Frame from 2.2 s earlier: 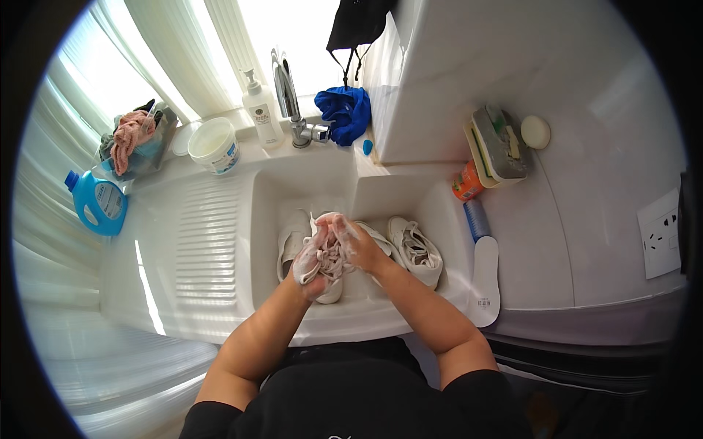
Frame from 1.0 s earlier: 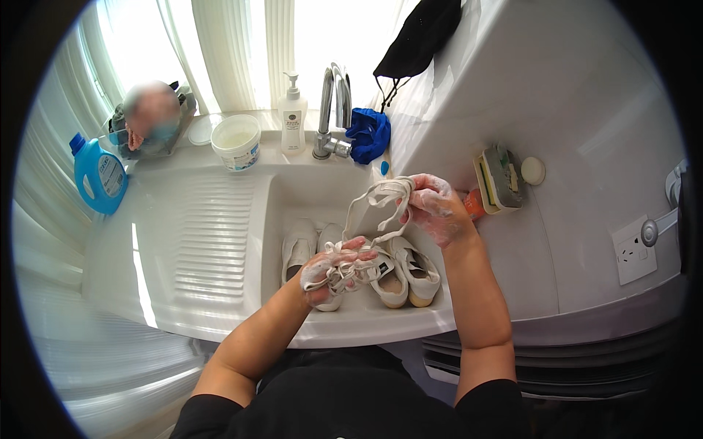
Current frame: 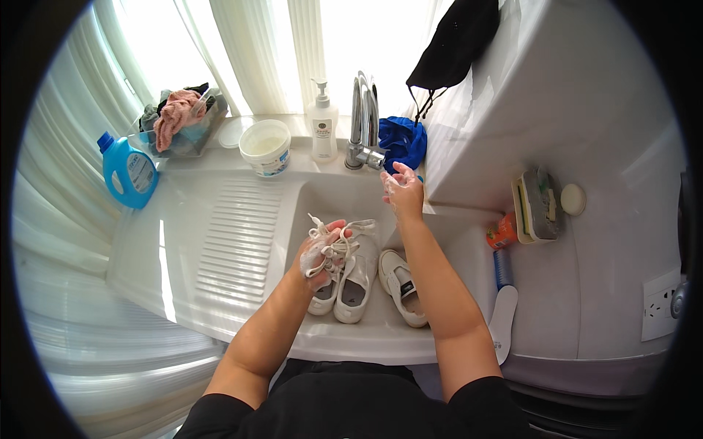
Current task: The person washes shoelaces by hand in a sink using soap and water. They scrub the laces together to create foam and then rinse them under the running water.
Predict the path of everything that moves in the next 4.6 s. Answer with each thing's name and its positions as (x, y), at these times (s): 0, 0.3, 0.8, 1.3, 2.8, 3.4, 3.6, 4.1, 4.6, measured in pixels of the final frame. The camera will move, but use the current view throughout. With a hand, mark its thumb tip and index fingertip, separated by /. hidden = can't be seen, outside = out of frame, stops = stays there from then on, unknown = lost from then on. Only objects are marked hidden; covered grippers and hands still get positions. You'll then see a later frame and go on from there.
bunch of white shoelaces: (333, 245) (339, 231) (335, 238) (299, 273) (310, 269) (322, 245) (337, 271) (335, 251) (330, 256)
left hand: (336, 229)/(339, 224) (344, 210)/(349, 206) (341, 243)/(332, 220) (313, 261)/(313, 251) (315, 245)/(316, 243) (309, 229)/(326, 224) (318, 242)/(336, 235) (330, 243)/(344, 231) (323, 250)/(330, 238)
right hand: (382, 174)/(389, 167) (378, 160)/(385, 154) (348, 234)/(342, 223) (363, 197)/(360, 210) (383, 160)/(376, 163) (318, 257)/(328, 234) (333, 233)/(339, 221) (335, 229)/(346, 213) (357, 216)/(345, 212)

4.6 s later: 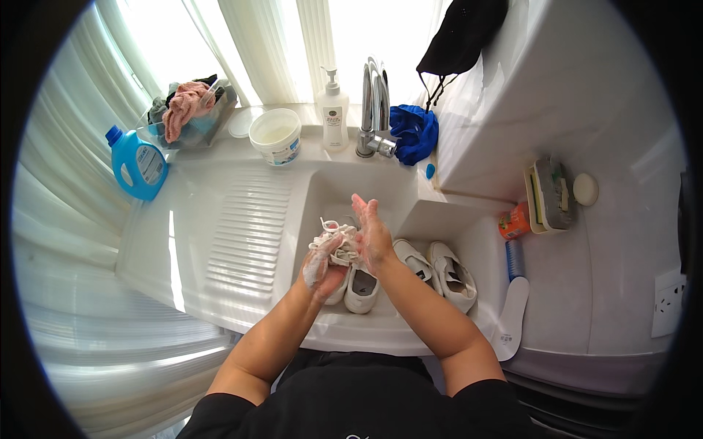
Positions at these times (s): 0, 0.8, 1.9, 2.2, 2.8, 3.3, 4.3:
bunch of white shoelaces: (342, 245) (344, 267) (328, 242) (337, 244) (339, 245) (352, 259) (340, 244)
left hand: (334, 238)/(342, 226) (320, 230)/(343, 241) (325, 227)/(339, 238) (336, 238)/(349, 243) (333, 245)/(345, 249) (332, 221)/(363, 234) (339, 239)/(349, 235)
right hand: (368, 204)/(357, 201) (355, 226)/(358, 240) (319, 247)/(333, 255) (328, 246)/(342, 259) (322, 248)/(336, 260) (371, 226)/(337, 238) (327, 260)/(339, 270)

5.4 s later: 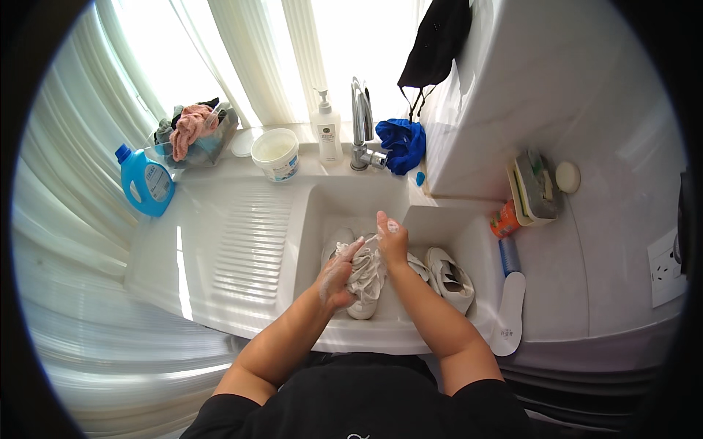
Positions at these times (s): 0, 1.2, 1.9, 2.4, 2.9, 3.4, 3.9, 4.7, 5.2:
bunch of white shoelaces: (365, 269) (342, 253) (336, 248) (356, 253) (350, 252) (349, 254) (339, 246) (352, 248) (346, 248)
left hand: (353, 237)/(367, 245) (334, 240)/(350, 244) (333, 238)/(348, 240) (342, 227)/(363, 233) (348, 233)/(357, 243) (352, 233)/(365, 242) (337, 237)/(352, 246) (339, 233)/(342, 232) (335, 231)/(352, 239)
right hand: (378, 214)/(379, 227) (346, 231)/(356, 241) (324, 252)/(337, 258) (371, 220)/(370, 233) (349, 233)/(355, 235) (353, 231)/(357, 239) (330, 251)/(341, 255) (377, 226)/(376, 227) (350, 277)/(358, 277)

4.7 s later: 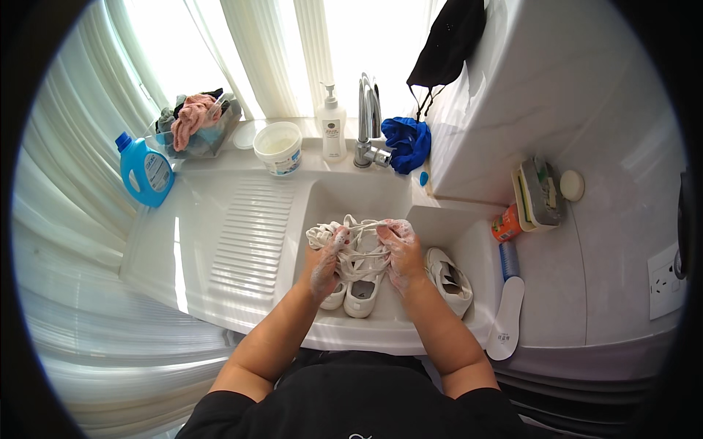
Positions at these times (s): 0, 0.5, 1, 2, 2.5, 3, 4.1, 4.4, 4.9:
bunch of white shoelaces: (354, 246) (348, 246) (359, 252) (354, 259) (346, 254) (359, 261) (334, 244) (348, 249) (347, 247)
left hand: (341, 230)/(344, 229) (337, 228)/(354, 236) (353, 238)/(356, 232) (351, 236)/(362, 242) (346, 234)/(355, 244) (356, 227)/(373, 233) (313, 211)/(332, 222) (332, 214)/(343, 228) (338, 224)/(347, 231)
right hand: (380, 225)/(379, 226) (351, 276)/(359, 276) (380, 239)/(372, 234) (354, 229)/(362, 235) (351, 232)/(355, 243) (381, 214)/(369, 233) (373, 239)/(348, 253) (385, 228)/(357, 234) (358, 229)/(362, 227)

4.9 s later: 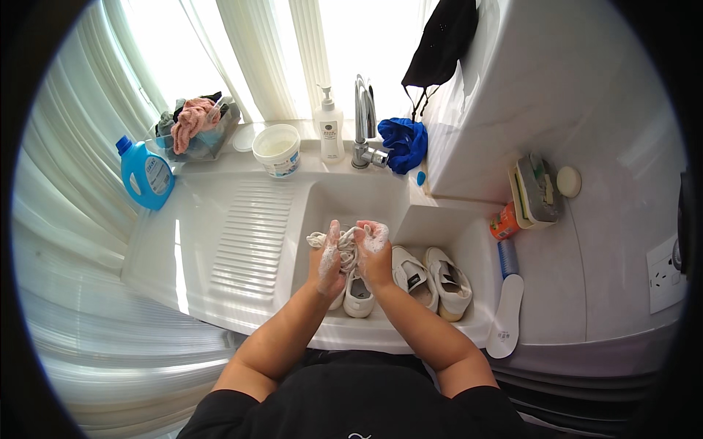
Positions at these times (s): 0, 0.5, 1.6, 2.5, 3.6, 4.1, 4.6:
bunch of white shoelaces: (345, 247) (337, 244) (348, 250) (331, 254) (356, 256) (351, 261) (342, 258)
left hand: (335, 224)/(345, 231) (337, 232)/(351, 238) (334, 219)/(352, 230) (338, 240)/(362, 242) (345, 243)/(362, 250) (357, 248)/(362, 249) (341, 240)/(355, 242)
right hand: (355, 229)/(360, 227) (335, 248)/(345, 250) (373, 223)/(364, 231) (337, 256)/(342, 250) (353, 249)/(360, 239) (351, 245)/(357, 232) (337, 250)/(341, 241)

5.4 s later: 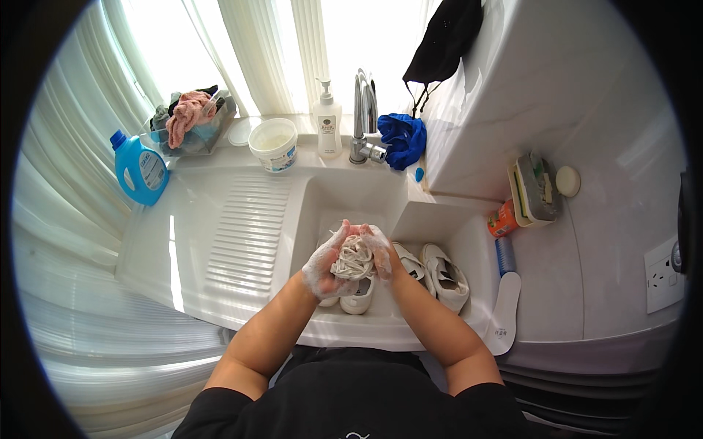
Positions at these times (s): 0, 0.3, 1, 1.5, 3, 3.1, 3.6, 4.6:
bunch of white shoelaces: (353, 259) (361, 255) (345, 255) (357, 256) (344, 263) (337, 266) (349, 265) (337, 255)
left hand: (338, 221)/(366, 236) (342, 233)/(352, 239) (345, 234)/(353, 239) (350, 238)/(359, 243) (345, 254)/(353, 244) (336, 246)/(352, 245) (340, 240)/(362, 243) (338, 243)/(349, 244)
right hand: (369, 223)/(354, 224) (382, 221)/(371, 231) (340, 239)/(348, 245) (358, 214)/(360, 230) (334, 259)/(339, 253) (335, 256)/(340, 254) (343, 246)/(348, 236) (330, 261)/(333, 251)

